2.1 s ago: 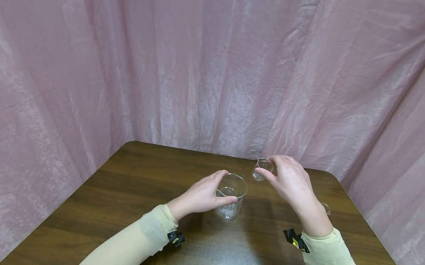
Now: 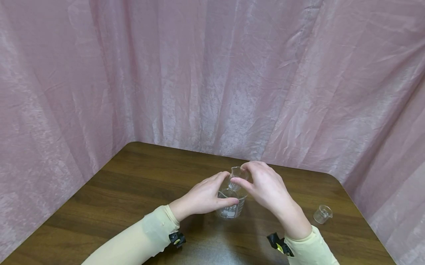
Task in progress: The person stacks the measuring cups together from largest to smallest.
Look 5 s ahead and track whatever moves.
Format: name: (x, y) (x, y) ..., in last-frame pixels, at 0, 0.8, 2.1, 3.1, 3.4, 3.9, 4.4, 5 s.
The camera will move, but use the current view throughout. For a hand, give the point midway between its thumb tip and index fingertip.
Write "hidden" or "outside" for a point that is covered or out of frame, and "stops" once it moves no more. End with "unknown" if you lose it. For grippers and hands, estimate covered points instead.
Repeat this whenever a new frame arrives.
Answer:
small clear glass beaker: (238, 178) (234, 185) (233, 188) (230, 193) (230, 193) (229, 195) stops
right hand: (235, 175) (230, 180) (230, 184) (228, 188) (227, 190) (229, 192) stops

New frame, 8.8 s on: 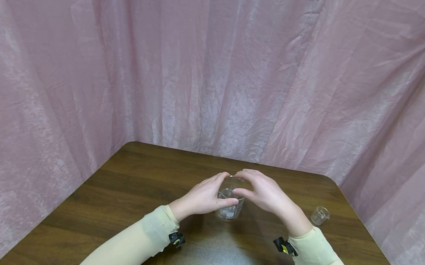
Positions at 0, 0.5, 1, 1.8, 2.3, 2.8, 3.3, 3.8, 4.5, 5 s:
right hand: (232, 183) (238, 180) (245, 180) (260, 184) (269, 186) (279, 190) (287, 193) (294, 195) (304, 201) (309, 205)

